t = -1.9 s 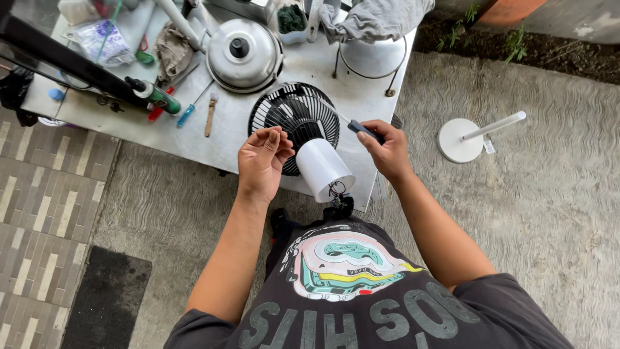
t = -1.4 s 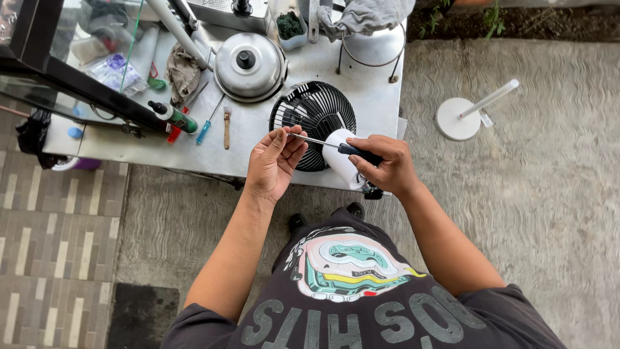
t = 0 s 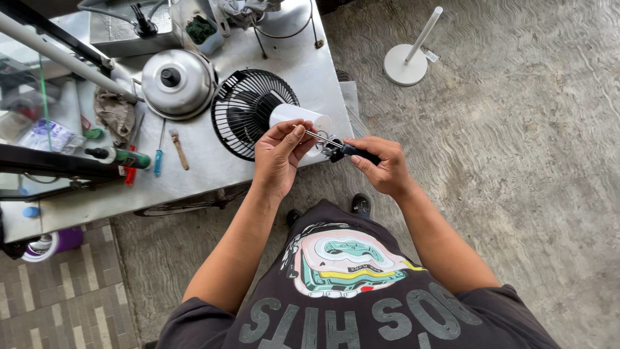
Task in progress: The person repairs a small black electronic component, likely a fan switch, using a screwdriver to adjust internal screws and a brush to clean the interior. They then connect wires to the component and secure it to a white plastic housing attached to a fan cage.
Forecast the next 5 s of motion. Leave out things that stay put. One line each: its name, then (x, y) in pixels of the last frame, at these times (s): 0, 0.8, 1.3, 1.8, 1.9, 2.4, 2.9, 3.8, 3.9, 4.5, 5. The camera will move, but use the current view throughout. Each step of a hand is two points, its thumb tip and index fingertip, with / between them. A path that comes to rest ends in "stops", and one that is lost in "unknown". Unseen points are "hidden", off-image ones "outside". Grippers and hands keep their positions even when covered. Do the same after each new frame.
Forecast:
dark-handled screwdriver: (347, 148) (379, 103) (354, 106) (362, 107) (360, 110) (360, 116) (374, 101) (357, 104) (356, 104) (340, 123) (334, 115)
small black fan switch with wires: (334, 152) (334, 152) (338, 137) (343, 134) (345, 133) (353, 128) (357, 126) (341, 138) (341, 138) (338, 144) (324, 148)
left hand: (300, 129)/(303, 124) (341, 147)/(320, 141) (345, 140)/(330, 136) (334, 145)/(335, 139) (338, 145)/(335, 137) (348, 155)/(344, 131) (340, 145)/(339, 139) (329, 152)/(326, 149) (328, 152)/(325, 150) (328, 154)/(321, 149) (321, 155)/(309, 146)
right hand: (353, 159)/(347, 142) (381, 113)/(380, 111) (356, 115)/(353, 115) (366, 116)/(360, 114) (364, 122)/(362, 118) (357, 140)/(359, 123) (362, 125)/(365, 117) (349, 125)/(354, 117) (348, 125)/(353, 116) (340, 144)/(341, 127) (331, 147)/(334, 129)

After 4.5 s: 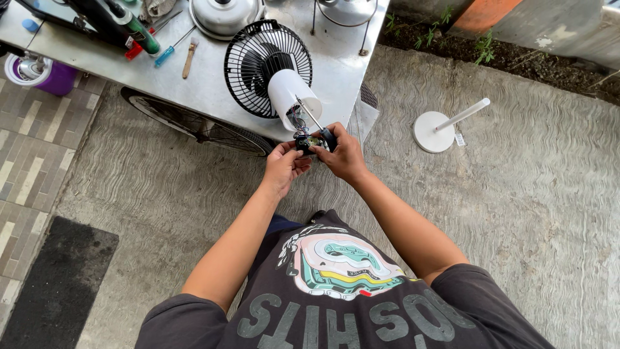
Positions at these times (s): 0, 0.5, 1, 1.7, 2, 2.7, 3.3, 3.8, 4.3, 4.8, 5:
dark-handled screwdriver: (323, 130) (323, 122) (309, 115) (304, 115) (303, 113) (319, 127) (316, 129) (316, 130) (316, 131) stops
small black fan switch with wires: (308, 144) (294, 138) (280, 129) (277, 125) (274, 124) stops
left hand: (299, 152)/(298, 145) (291, 146)/(287, 133) (272, 131)/(273, 117) (280, 129)/(278, 116) (279, 125)/(279, 119) (275, 123)/(271, 116) (280, 121)/(270, 115) (280, 124)/(270, 116) (280, 124)/(269, 111) stops
right hand: (311, 147)/(320, 134) (303, 145)/(316, 133) (287, 137)/(301, 125) (286, 131)/(296, 120) (289, 130)/(297, 121) (326, 138)/(313, 119) (321, 139)/(310, 121) (321, 139)/(310, 122) (319, 136)/(315, 130) (326, 132)/(323, 129) (325, 130)/(320, 132)

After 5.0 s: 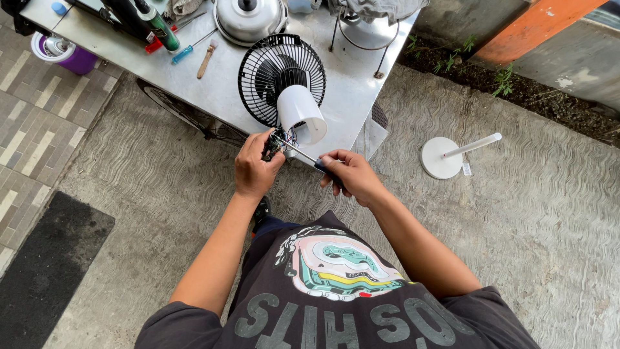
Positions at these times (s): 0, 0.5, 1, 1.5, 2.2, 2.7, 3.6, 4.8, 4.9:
right hand: (325, 160)/(319, 161) (331, 160)/(320, 160) (324, 173)/(325, 161) (316, 181)/(321, 168) (322, 174)/(327, 162) (322, 177)/(326, 163) (322, 172)/(321, 165) (323, 165)/(318, 175) (325, 167)/(317, 169)

